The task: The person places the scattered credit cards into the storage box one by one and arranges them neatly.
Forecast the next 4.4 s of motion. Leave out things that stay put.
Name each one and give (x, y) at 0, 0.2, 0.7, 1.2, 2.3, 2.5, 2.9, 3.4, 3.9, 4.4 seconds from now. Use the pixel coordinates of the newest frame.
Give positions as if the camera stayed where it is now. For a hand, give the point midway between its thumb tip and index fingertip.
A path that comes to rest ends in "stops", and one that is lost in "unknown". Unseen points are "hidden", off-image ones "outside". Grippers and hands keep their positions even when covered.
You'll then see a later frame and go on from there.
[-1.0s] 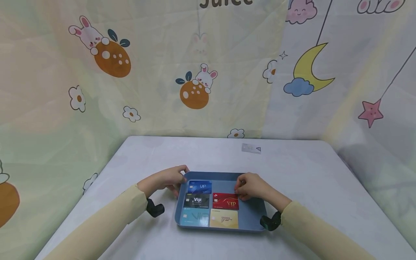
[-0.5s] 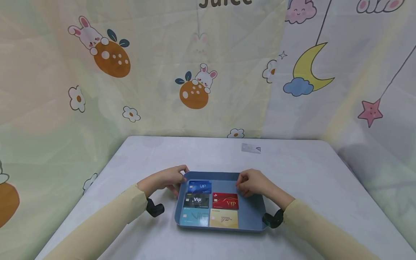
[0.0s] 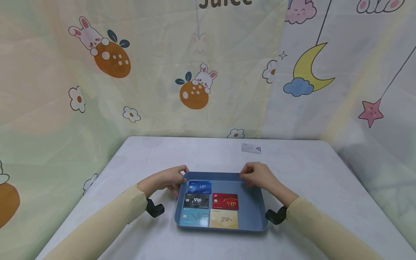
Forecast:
silver credit card: (251, 148) (251, 148) (251, 148) (251, 148) (252, 150) (254, 151) (258, 158) (259, 159) stops
right hand: (243, 177) (246, 172) (257, 163) (265, 160) (261, 160) (263, 162) (266, 161) (268, 163) stops

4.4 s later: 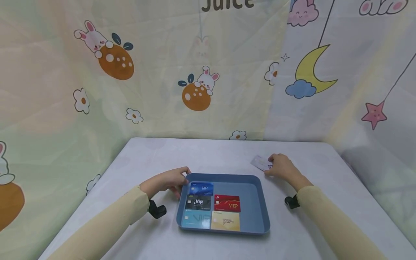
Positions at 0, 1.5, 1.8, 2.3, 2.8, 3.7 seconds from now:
silver credit card: (261, 163) (236, 172) (233, 176) (231, 183) (228, 187) hidden
right hand: (269, 167) (242, 175) (240, 179) (237, 186) (236, 190) unknown

